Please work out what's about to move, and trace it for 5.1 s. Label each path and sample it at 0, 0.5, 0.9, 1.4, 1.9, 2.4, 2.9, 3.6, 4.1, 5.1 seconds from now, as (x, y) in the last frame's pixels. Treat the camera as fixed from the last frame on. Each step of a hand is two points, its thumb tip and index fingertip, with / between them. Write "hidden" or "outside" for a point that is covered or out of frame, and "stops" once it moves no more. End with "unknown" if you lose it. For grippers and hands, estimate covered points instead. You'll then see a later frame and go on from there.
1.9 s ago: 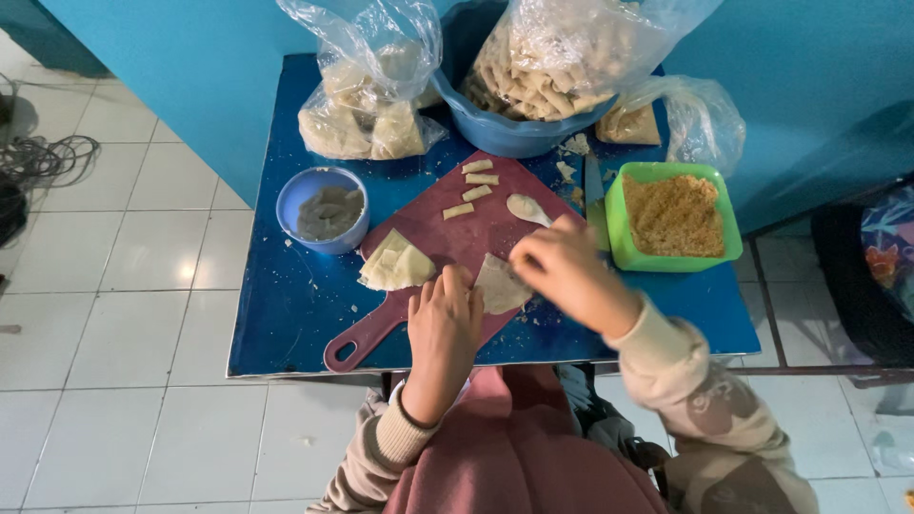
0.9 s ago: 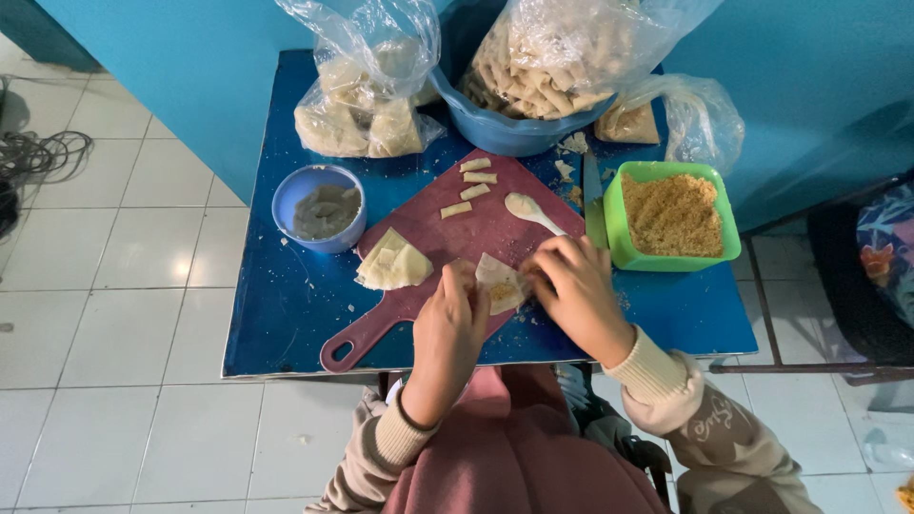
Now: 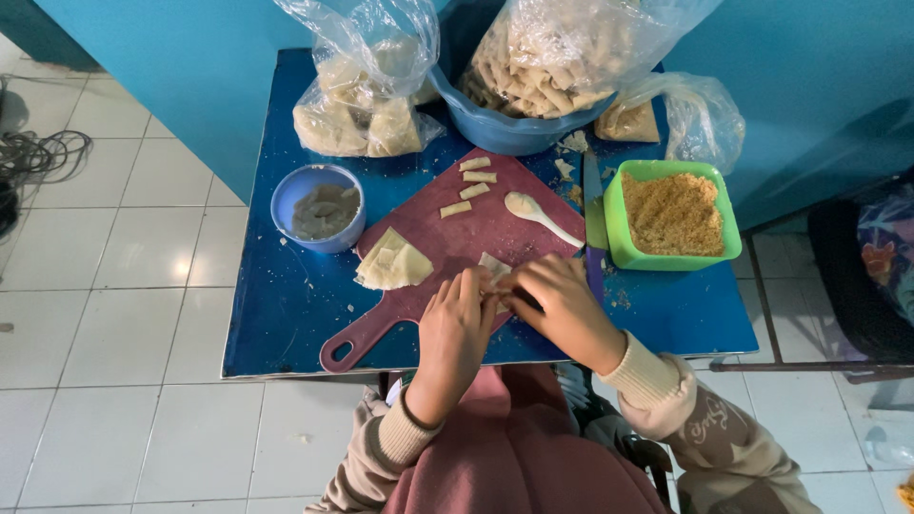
thin spring roll wrapper: (496, 280) (493, 286) (491, 282) (492, 280) (491, 271) (491, 269) (481, 261) (485, 220) stops
torn spring roll wrapper: hidden hidden hidden hidden hidden hidden hidden hidden (408, 267) (456, 271)
left hand: (493, 297)/(484, 281) (486, 320)/(487, 302) (483, 290)/(475, 286) (486, 279)/(483, 272) (488, 289)/(484, 275) (481, 295)/(486, 267) (449, 297)/(445, 250) (390, 277)/(375, 264) (392, 276)/(382, 259) (458, 295)/(446, 259)
right hand: (510, 303)/(505, 286) (515, 311)/(500, 290) (506, 299)/(504, 285) (500, 282)/(503, 269) (505, 290)/(501, 274) (505, 280)/(501, 264) (488, 284)/(483, 246) (428, 272)/(437, 258) (426, 267)/(430, 255) (465, 268)/(465, 260)

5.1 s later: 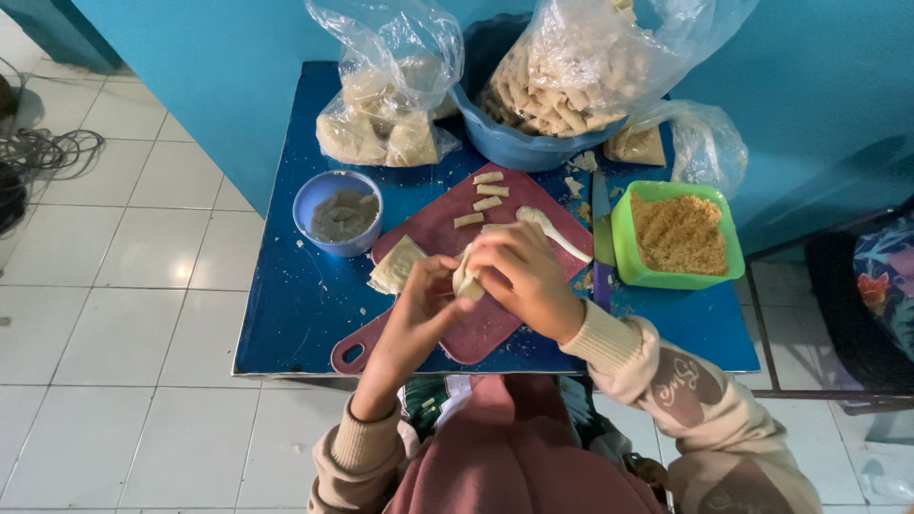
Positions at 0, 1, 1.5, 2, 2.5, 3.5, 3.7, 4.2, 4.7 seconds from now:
torn spring roll wrapper: (467, 277) (530, 289) (496, 294) (493, 293) (500, 284) hidden hidden hidden hidden
thin spring roll wrapper: hidden hidden hidden hidden hidden hidden hidden (461, 262) (433, 258)
left hand: (468, 301)/(457, 265) (433, 285)/(438, 255) (491, 299)/(482, 294) (490, 302)/(483, 273) (478, 279)/(468, 265) (417, 279)/(407, 259) (412, 265)/(404, 260) (464, 265)/(454, 267) (421, 252)/(414, 248)
right hand: (477, 275)/(477, 265) (522, 279)/(513, 268) (513, 274)/(498, 264) (516, 305)/(500, 266) (520, 285)/(506, 247) (556, 272)/(557, 246) (551, 267)/(546, 249) (565, 245)/(561, 225) (550, 234)/(552, 198)

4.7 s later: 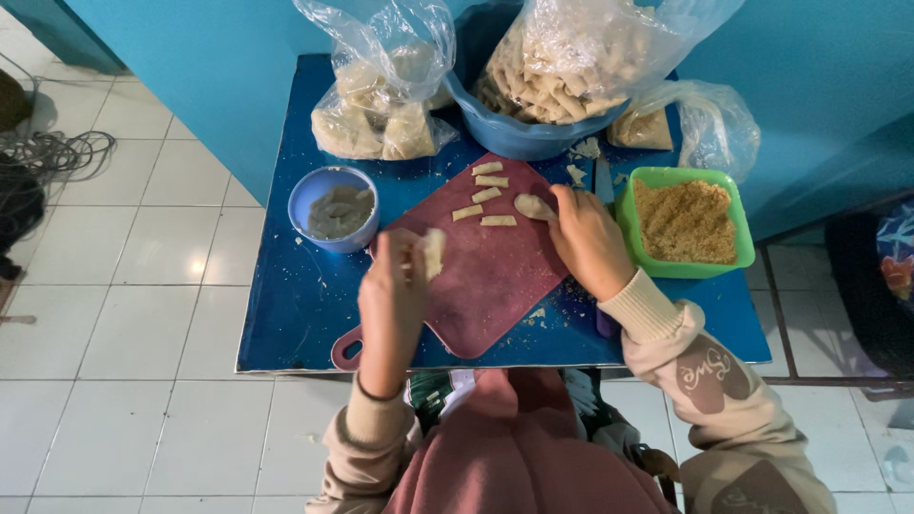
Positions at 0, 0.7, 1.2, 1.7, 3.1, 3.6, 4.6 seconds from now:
thin spring roll wrapper: (430, 251) (418, 254) (336, 239) (486, 258) (498, 279) stops
left hand: (418, 245)/(411, 241) (396, 244)/(389, 238) (322, 233)/(312, 228) (489, 264)/(480, 264) (493, 307)/(491, 297) (481, 298)/(479, 294) (477, 288)/(469, 285)
right hand: (554, 224)/(555, 186) (463, 279)/(441, 259) (450, 293)/(420, 269) (555, 222)/(551, 195) (555, 226)/(547, 210) (567, 230)/(577, 232) (664, 219)/(665, 223)

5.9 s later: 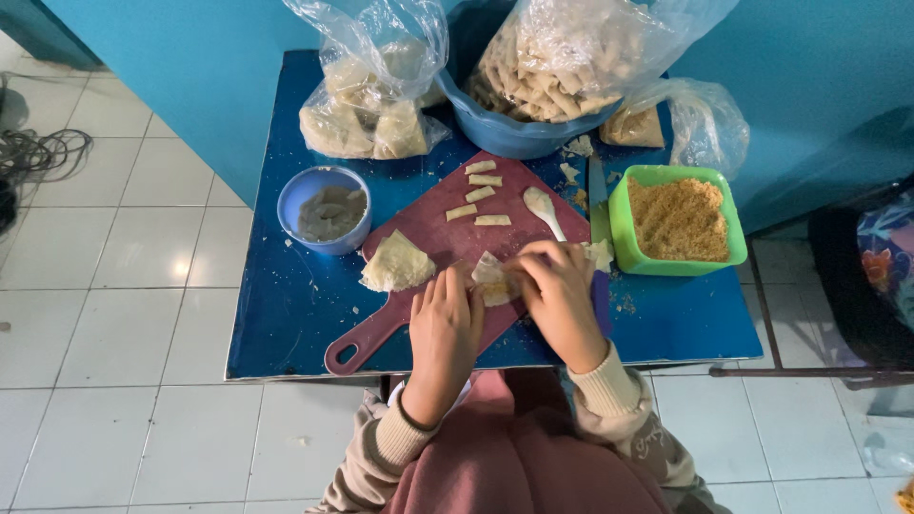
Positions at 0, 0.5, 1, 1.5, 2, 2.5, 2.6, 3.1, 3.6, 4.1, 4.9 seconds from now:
thin spring roll wrapper: (493, 281) (496, 280) (494, 281) (491, 279) (493, 273) (492, 278) (491, 277) (493, 272) (492, 272) (495, 260) (479, 227)
left hand: (478, 289)/(467, 280) (492, 295)/(489, 289) (489, 295)/(477, 289) (491, 309)/(482, 293) (486, 281)/(479, 282) (485, 274)/(482, 270) (486, 272)/(480, 262) (492, 287)/(489, 267) (484, 273)/(482, 266) (477, 282)/(482, 265) (409, 285)/(396, 258)
right hand: (519, 279)/(510, 269) (513, 285)/(520, 278) (514, 282)/(509, 266) (504, 295)/(499, 281) (504, 284)/(501, 275) (494, 278)/(500, 264) (495, 278)/(502, 263) (503, 290)/(499, 270) (506, 276)/(502, 263) (511, 275)/(504, 260) (482, 229)/(492, 215)

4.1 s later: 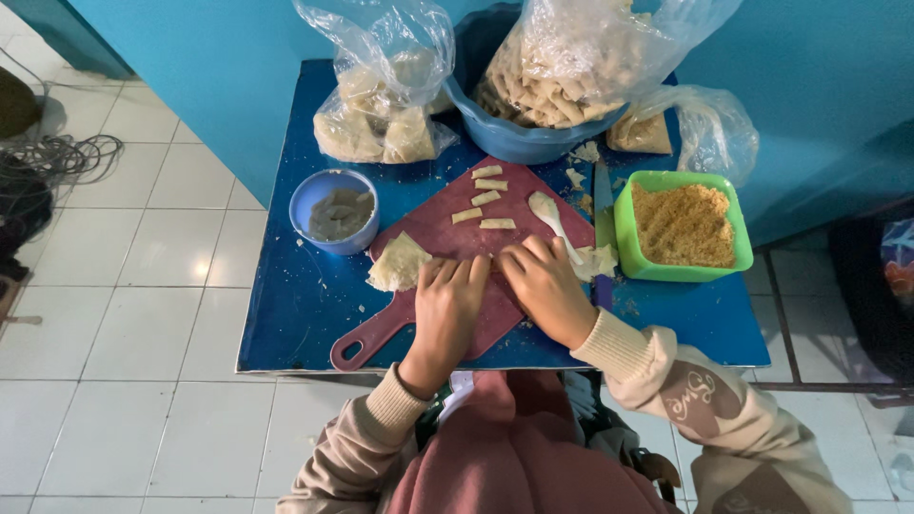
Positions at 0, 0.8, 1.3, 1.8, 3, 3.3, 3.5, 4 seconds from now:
white plastic spoon: (551, 218) (551, 218) (551, 218) (551, 218) (511, 257) (509, 255) (509, 244) (506, 256)
thin spring roll wrapper: (494, 260) (480, 228) (487, 222) stops
thin spring roll wrapper: hidden hidden (411, 249) (386, 259) (500, 281) stops
left hand: (477, 281)/(482, 265) (410, 282)/(398, 256) (430, 268)/(423, 264) (385, 250)/(377, 251) (484, 294)/(482, 286) stops
right hand: (510, 276)/(504, 260) (483, 230)/(492, 217) (465, 289)/(450, 271) (468, 300)/(439, 274) (531, 273)/(509, 260) (521, 277)/(502, 258) (526, 264)/(509, 246) (517, 279)/(507, 261)

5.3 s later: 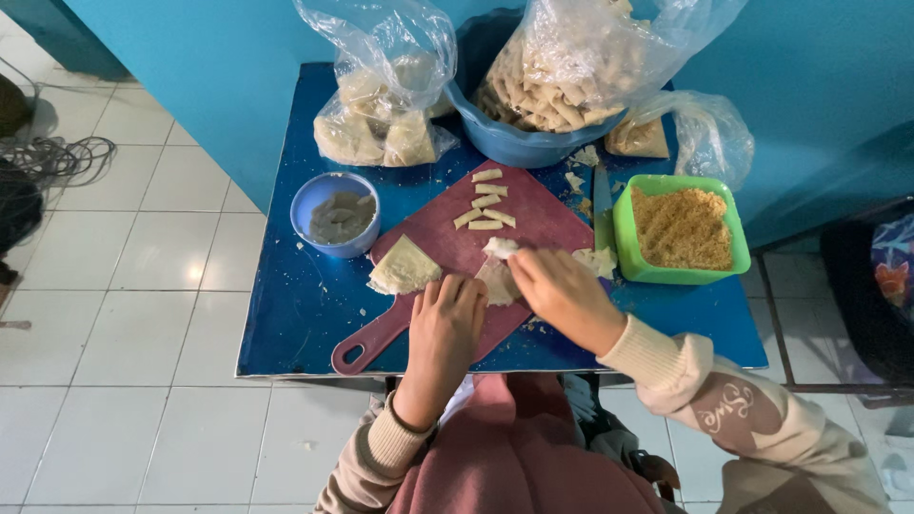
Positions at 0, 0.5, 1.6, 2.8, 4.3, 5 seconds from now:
white plastic spoon: (508, 251) (541, 209) (535, 215) stops
thin spring roll wrapper: (497, 281) (499, 284) (499, 285) (496, 268) (482, 283) (476, 280)
right hand: (524, 270)/(517, 254) (551, 238)/(546, 224) (656, 235)/(654, 229) (505, 288)/(509, 276) (501, 287)/(505, 280) (489, 291)/(486, 281)

